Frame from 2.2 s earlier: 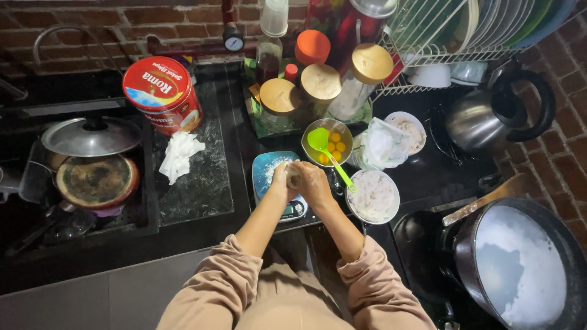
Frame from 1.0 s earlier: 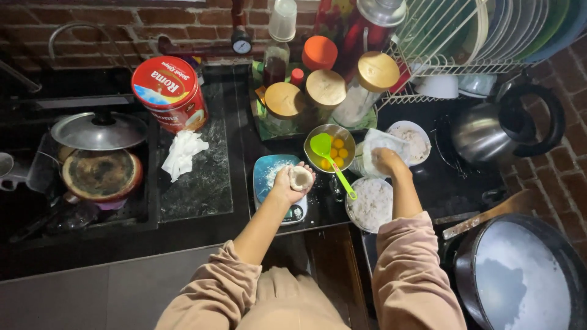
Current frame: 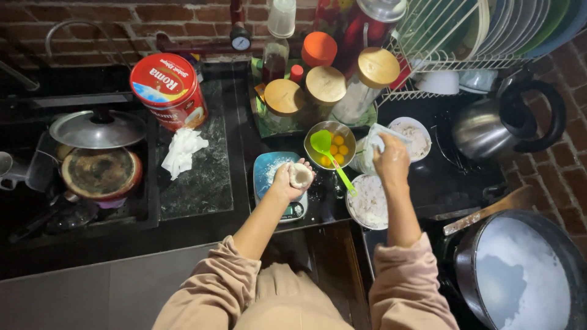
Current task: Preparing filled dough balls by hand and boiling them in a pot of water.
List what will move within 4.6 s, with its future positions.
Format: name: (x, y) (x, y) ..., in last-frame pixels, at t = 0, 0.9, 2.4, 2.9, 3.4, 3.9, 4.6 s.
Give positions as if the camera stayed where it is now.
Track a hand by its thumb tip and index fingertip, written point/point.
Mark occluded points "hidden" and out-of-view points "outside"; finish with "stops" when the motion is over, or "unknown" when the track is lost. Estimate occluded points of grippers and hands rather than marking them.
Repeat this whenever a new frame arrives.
right hand: (377, 148)/(378, 135) (290, 180)/(285, 158) (296, 180)/(290, 155) (297, 184)/(290, 157) (301, 176)/(292, 160) (297, 178)/(292, 163) (296, 182)/(291, 170)

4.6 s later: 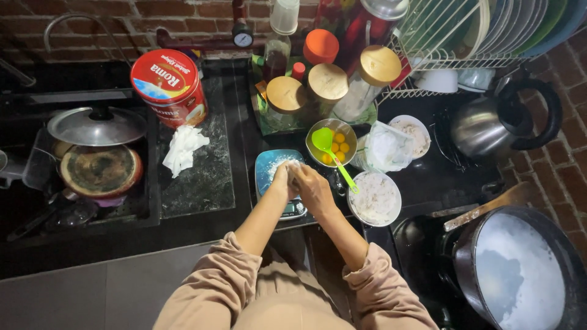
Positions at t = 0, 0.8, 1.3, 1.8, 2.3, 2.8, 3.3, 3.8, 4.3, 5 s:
left hand: (295, 162)/(301, 167) (299, 148)/(309, 148) (297, 157)/(305, 159) (296, 163)/(305, 166) (296, 163)/(304, 167) (297, 154)/(309, 152) (297, 164)/(304, 163) (297, 163)/(304, 166) (297, 161)/(304, 166) (301, 163)/(311, 157)
right hand: (297, 181)/(292, 168) (306, 174)/(298, 158) (304, 175)/(298, 165) (302, 174)/(299, 169) (300, 185)/(297, 158) (306, 175)/(304, 151) (303, 177)/(298, 163) (304, 176)/(299, 170) (299, 182)/(297, 157) (310, 174)/(301, 161)

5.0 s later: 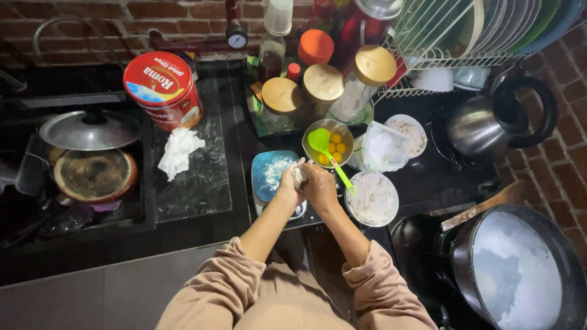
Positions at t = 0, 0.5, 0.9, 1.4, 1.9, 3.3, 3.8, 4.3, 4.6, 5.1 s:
pale dough piece: (299, 176) (296, 178) (293, 181) (303, 177) (298, 180) (302, 181) (299, 185) (298, 188) (298, 189) (303, 190)
left hand: (298, 165)/(308, 159) (295, 169)/(303, 168) (296, 169)/(303, 169) (297, 153)/(313, 159) (297, 166)/(306, 167) (298, 167)/(308, 163) (303, 170)/(305, 175) (305, 171)/(300, 179) (306, 173)/(297, 182) (302, 172)/(305, 175)
right hand: (306, 176)/(297, 163) (306, 176)/(297, 171) (300, 182)/(293, 169) (310, 174)/(298, 157) (306, 176)/(297, 171) (310, 182)/(298, 167) (304, 185)/(299, 178) (301, 188)/(297, 182) (302, 185)/(297, 181) (305, 185)/(296, 172)

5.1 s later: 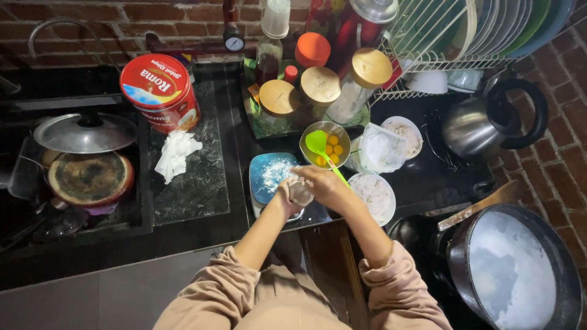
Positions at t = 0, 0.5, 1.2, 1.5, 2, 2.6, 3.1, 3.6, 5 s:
pale dough piece: (300, 191) (292, 182) (294, 181) (294, 181) (293, 180) (293, 173) (296, 168) stops
green plastic ladle: (326, 156) (326, 154) (334, 151) (334, 153) (334, 161) (344, 146) (350, 134) (333, 155) (334, 155)
left hand: (299, 172)/(302, 176) (284, 174)/(293, 171) (286, 173)/(293, 170) (286, 171)/(293, 169) (285, 170)/(291, 167) (281, 165)/(290, 163) (284, 159)/(293, 159) stops
right hand: (302, 185)/(293, 172) (335, 176)/(340, 165) (355, 171)/(351, 167) (355, 174)/(352, 169) (349, 173)/(348, 169) (363, 155)/(361, 155) (373, 145)/(371, 140) (348, 161)/(352, 162) (361, 166)/(359, 161)

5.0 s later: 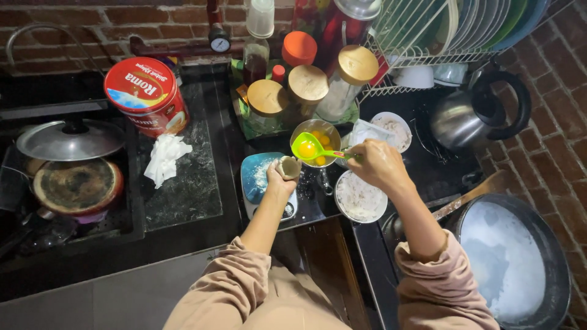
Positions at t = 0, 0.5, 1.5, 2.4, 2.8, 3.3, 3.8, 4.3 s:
pale dough piece: (289, 167) (289, 169) (285, 167) (290, 173) (300, 182) (307, 178) (302, 179) (302, 181)
left hand: (277, 162)/(283, 161) (275, 163)/(282, 161) (273, 161)/(279, 161) (279, 165)/(288, 165) (288, 172)/(308, 174) (292, 167)/(314, 170) (292, 168)/(302, 172) (294, 169)/(303, 170)
right hand: (349, 161)/(348, 157) (337, 171)/(334, 166) (343, 174)/(342, 166) (321, 179)/(322, 157) (303, 196)/(285, 160) (300, 195)/(296, 156) (304, 194)/(304, 162) (310, 184)/(310, 169)

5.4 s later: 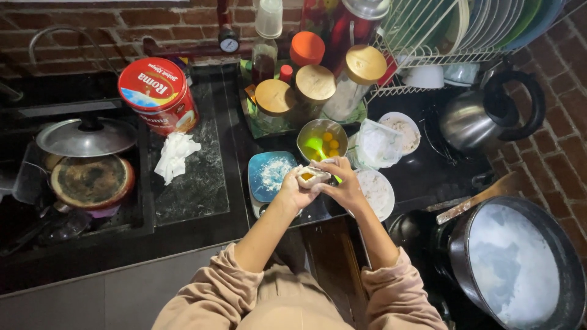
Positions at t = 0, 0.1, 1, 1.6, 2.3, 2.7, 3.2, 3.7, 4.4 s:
right hand: (313, 188)/(315, 163) (311, 186)/(312, 166) (314, 177)/(313, 171) (312, 177)/(307, 171) (319, 181)/(323, 160) (338, 168)/(344, 148) (372, 156)/(368, 156) (342, 161)/(344, 148) (328, 174)/(331, 159)

